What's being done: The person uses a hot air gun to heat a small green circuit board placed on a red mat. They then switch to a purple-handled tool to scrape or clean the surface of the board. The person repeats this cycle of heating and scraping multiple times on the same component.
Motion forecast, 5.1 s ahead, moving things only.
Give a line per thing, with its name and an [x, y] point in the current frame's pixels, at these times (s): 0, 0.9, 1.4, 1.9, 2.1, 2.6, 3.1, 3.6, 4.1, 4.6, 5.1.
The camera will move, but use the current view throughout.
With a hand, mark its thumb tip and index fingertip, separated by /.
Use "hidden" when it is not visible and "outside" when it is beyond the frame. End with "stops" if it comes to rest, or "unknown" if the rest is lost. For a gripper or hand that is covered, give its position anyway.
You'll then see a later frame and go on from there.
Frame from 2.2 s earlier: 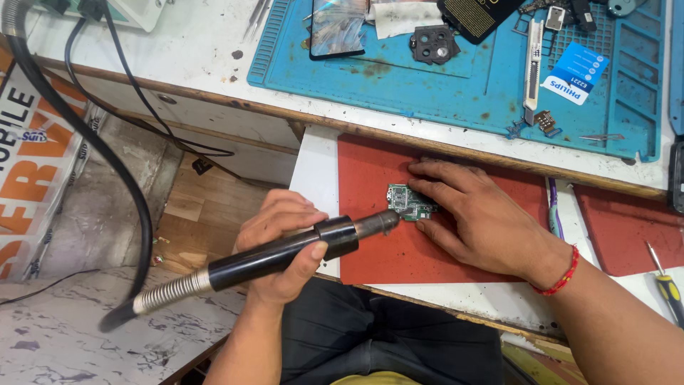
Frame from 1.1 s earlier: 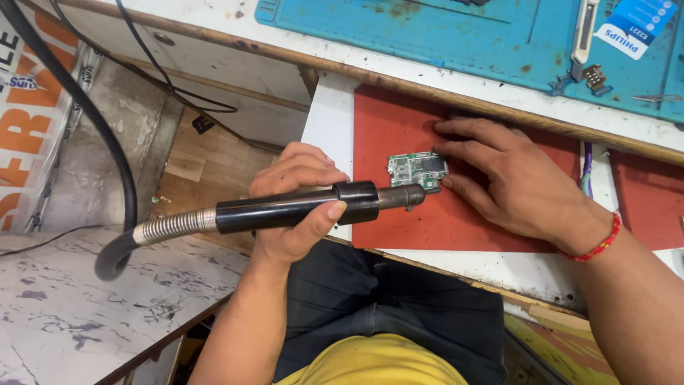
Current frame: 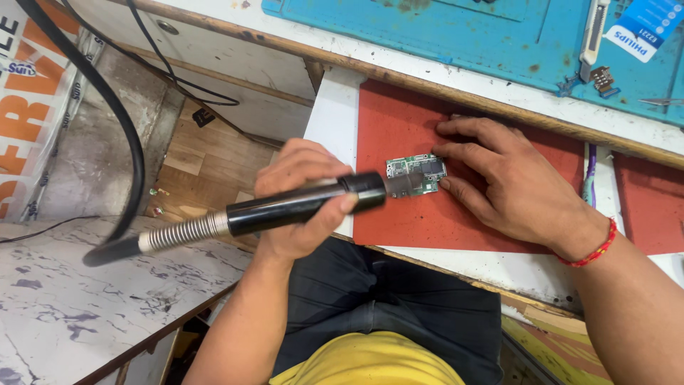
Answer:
black hot air gun: [305, 204] [294, 210] [290, 223] outside outside outside stops
small green circuit board: [416, 174] [416, 174] [416, 174] [416, 174] [416, 174] [416, 174] [423, 167] [412, 163] [408, 150] stops
purple toothbrush: [590, 176] [590, 176] [590, 176] [590, 176] [590, 176] [590, 176] [590, 176] [489, 205] [441, 184] [461, 165] [448, 178]
left hand: [352, 199]/[343, 178] [362, 200]/[346, 172] [276, 185]/[293, 164] outside outside [378, 84]/[363, 72] [416, 198]/[399, 153] [412, 198]/[395, 152] [411, 190]/[384, 151] [407, 190]/[383, 155] [403, 187]/[378, 149]
right hand: [447, 186]/[437, 150] [445, 209]/[451, 138] [481, 163]/[522, 88] [464, 173]/[505, 91] [465, 178]/[507, 97] [537, 133]/[540, 125] [588, 221]/[627, 209] [514, 259]/[508, 204] [492, 238]/[457, 187] [505, 226]/[480, 175] [487, 235]/[463, 183]

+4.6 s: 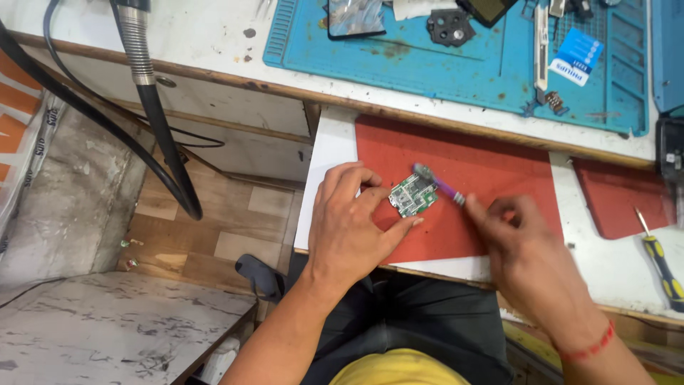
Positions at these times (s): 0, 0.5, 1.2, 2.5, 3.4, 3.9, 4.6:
small green circuit board: [413, 195] [412, 193] [409, 191] [413, 190] [418, 182] stops
purple toothbrush: [455, 196] [450, 211] [451, 190] [455, 189] [444, 197] [436, 194] [458, 190]
left hand: [415, 223]/[389, 195] [411, 221]/[384, 190] [411, 218]/[382, 180] [408, 218]/[388, 188] stops
right hand: [497, 242]/[469, 201] [485, 252]/[459, 211] [481, 219]/[461, 192] [484, 225]/[467, 195] [482, 242]/[447, 204] [477, 236]/[447, 201] [486, 223]/[467, 195]

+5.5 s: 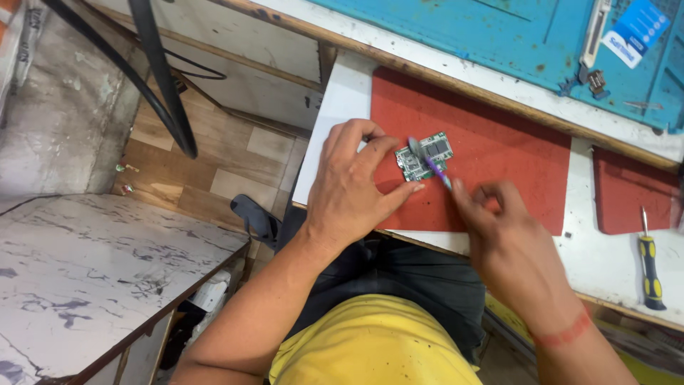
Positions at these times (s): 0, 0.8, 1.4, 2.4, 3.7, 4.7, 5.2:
purple toothbrush: [441, 175] [450, 181] [460, 198] [449, 179] [439, 174] [453, 155] [428, 185]
right hand: [478, 225]/[457, 189] [473, 223]/[456, 182] [489, 236]/[472, 205] [479, 221]/[458, 180] [472, 217]/[449, 173] [480, 209]/[457, 154] [467, 240]/[437, 188]

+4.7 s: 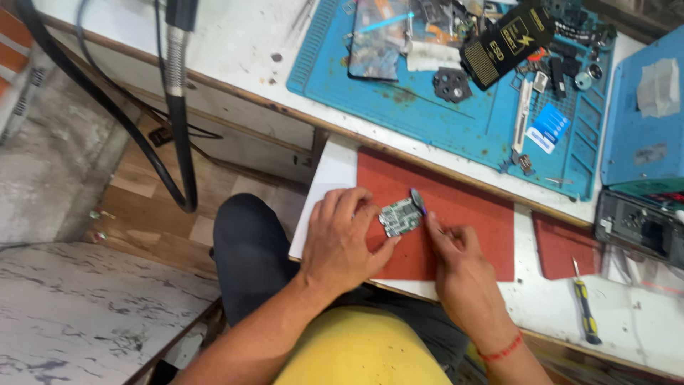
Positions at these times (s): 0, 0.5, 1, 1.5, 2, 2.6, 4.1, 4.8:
purple toothbrush: [425, 213] [406, 236] [415, 232] [435, 227] [496, 214] [495, 223] [414, 216] [422, 229]
left hand: [390, 241]/[375, 212] [392, 237]/[376, 206] [392, 236]/[379, 198] [394, 235]/[379, 197] [394, 237]/[384, 202] [392, 238]/[383, 206] [393, 233]/[382, 199] [396, 237]/[382, 200]
right hand: [449, 256]/[429, 213] [440, 282]/[414, 239] [441, 274]/[423, 241] [451, 251]/[443, 225] [500, 245]/[496, 212] [499, 241]/[487, 239] [441, 257]/[423, 218] [449, 269]/[433, 227]

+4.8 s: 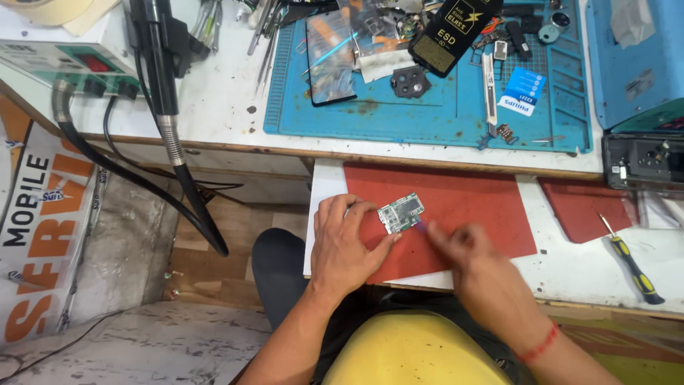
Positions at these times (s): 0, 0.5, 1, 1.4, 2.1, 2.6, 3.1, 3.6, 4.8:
purple toothbrush: [421, 226] [408, 225] [423, 205] [426, 203] [408, 229] [428, 201] [430, 205] [426, 210] [405, 223]
right hand: [459, 259]/[431, 222] [448, 257]/[418, 222] [454, 237]/[434, 207] [457, 252]/[432, 214] [449, 264]/[416, 226] [468, 242]/[440, 201] [466, 244]/[442, 205] [463, 251]/[437, 212] [446, 265]/[412, 226]

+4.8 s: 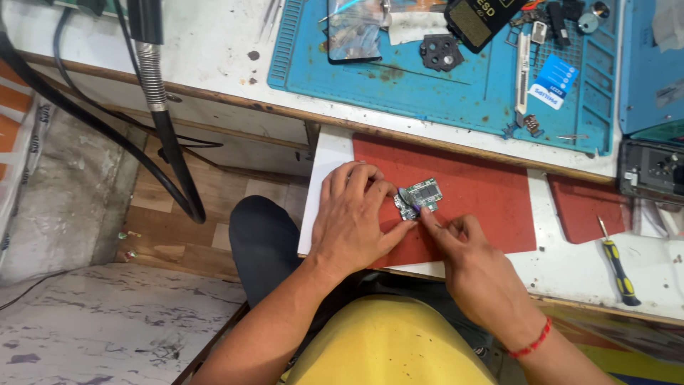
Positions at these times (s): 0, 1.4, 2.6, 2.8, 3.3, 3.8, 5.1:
purple toothbrush: [418, 209] [450, 188] [436, 204] [438, 190] [433, 200] [433, 193] [429, 193]
right hand: [455, 256]/[426, 213] [482, 231]/[459, 191] [474, 248]/[446, 198] [471, 235]/[449, 191] [464, 251]/[438, 207] [457, 246]/[436, 203] [464, 248]/[431, 210]

